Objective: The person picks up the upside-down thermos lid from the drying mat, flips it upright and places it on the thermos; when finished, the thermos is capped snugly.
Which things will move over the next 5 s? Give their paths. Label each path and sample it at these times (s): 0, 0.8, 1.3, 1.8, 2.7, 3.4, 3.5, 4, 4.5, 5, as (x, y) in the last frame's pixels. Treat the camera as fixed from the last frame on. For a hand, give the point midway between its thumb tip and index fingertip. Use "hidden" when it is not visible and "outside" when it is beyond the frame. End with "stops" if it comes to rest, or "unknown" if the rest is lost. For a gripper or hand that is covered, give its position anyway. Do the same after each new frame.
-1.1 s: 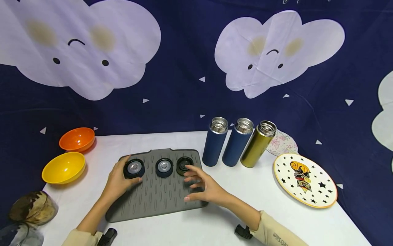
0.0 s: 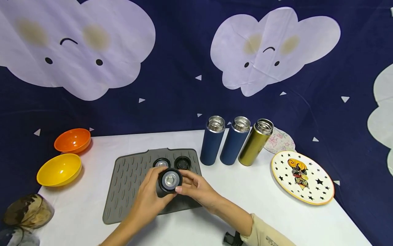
blue lid with silver top: (170, 181) (179, 188) (186, 186) (184, 197) (181, 206) (177, 198) (176, 198) (177, 195) (186, 167) (211, 144)
blue thermos body: (212, 141) (212, 141) (212, 141) (212, 141) (212, 141) (212, 141) (212, 141) (212, 141) (218, 162) (220, 170)
left hand: (172, 181) (182, 189) (179, 185) (185, 191) (193, 206) (185, 199) (184, 199) (185, 195) (194, 168) (218, 145)
right hand: (175, 180) (178, 187) (185, 187) (185, 198) (184, 212) (213, 149) (215, 146) (212, 142) (218, 162) (220, 169)

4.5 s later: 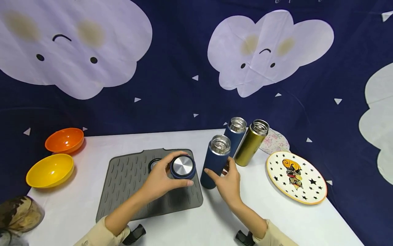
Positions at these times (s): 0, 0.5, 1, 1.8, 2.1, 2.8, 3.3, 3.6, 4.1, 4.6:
blue lid with silver top: (183, 167) (207, 145) (224, 146) (224, 149) stops
blue thermos body: (214, 163) (217, 170) stops
left hand: (191, 168) (215, 146) (231, 145) (227, 146) (225, 145) (228, 146) (229, 148) (227, 148) (228, 146) (225, 145)
right hand: (214, 162) (216, 169) stops

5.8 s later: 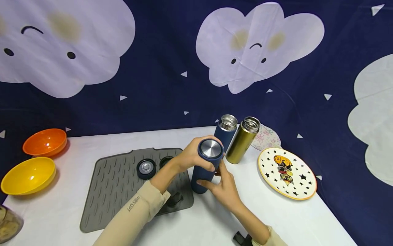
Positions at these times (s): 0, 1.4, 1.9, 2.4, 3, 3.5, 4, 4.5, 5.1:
blue lid with silver top: (211, 151) (195, 119) (199, 118) stops
blue lid with black top: (146, 169) (146, 169) (146, 169) (146, 168) (150, 174) (162, 184) (164, 189) (167, 191) (173, 189)
blue thermos body: (204, 173) (191, 143) stops
left hand: (219, 158) (145, 159) (144, 162) (148, 168) (153, 172) (165, 185) (167, 189) (169, 190) (162, 186)
right hand: (205, 169) (193, 136) (196, 135) (198, 146) (176, 171) (168, 186) (168, 190) (171, 191) (179, 191)

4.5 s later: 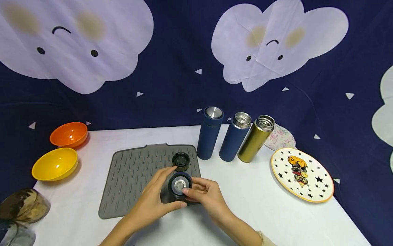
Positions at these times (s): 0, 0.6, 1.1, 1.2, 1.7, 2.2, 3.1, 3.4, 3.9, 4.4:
blue lid with black top: (180, 185) (186, 183) (185, 194) (185, 196) (186, 203) (184, 200) (181, 195) (182, 190) (192, 171) (223, 143)
blue thermos body: (234, 137) (234, 137) (234, 137) (234, 137) (234, 137) (234, 137) (235, 137) (231, 148) (223, 166) (222, 169)
left hand: (182, 185) (176, 180) (182, 190) (184, 193) (192, 204) (190, 202) (188, 196) (189, 192) (200, 171) (229, 145)
right hand: (184, 186) (192, 186) (192, 197) (192, 201) (194, 210) (198, 193) (236, 136) (231, 147) (222, 165) (223, 166)

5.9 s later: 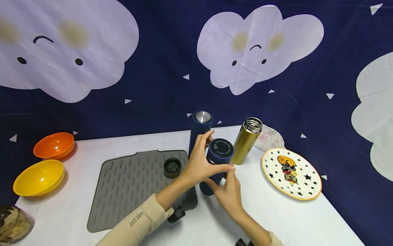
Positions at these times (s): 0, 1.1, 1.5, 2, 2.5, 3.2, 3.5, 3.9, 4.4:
left hand: (223, 147) (225, 150) (224, 151) (228, 153) (227, 153) (225, 149) stops

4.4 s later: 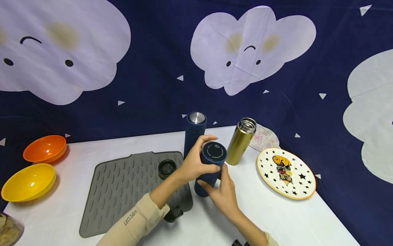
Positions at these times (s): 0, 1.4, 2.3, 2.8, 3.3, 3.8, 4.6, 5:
blue lid with black top: (213, 153) (218, 151) (220, 121) stops
gold thermos lid: (167, 169) (167, 169) (167, 169) (164, 170) (169, 178) (174, 192) stops
blue thermos body: (208, 177) (210, 170) (214, 142) stops
left hand: (219, 151) (204, 160) (164, 167) (169, 169) (175, 177) (181, 191) (179, 194) (174, 192)
right hand: (208, 172) (210, 165) (216, 139) (217, 151) (196, 175) (179, 191) (181, 191) (185, 192)

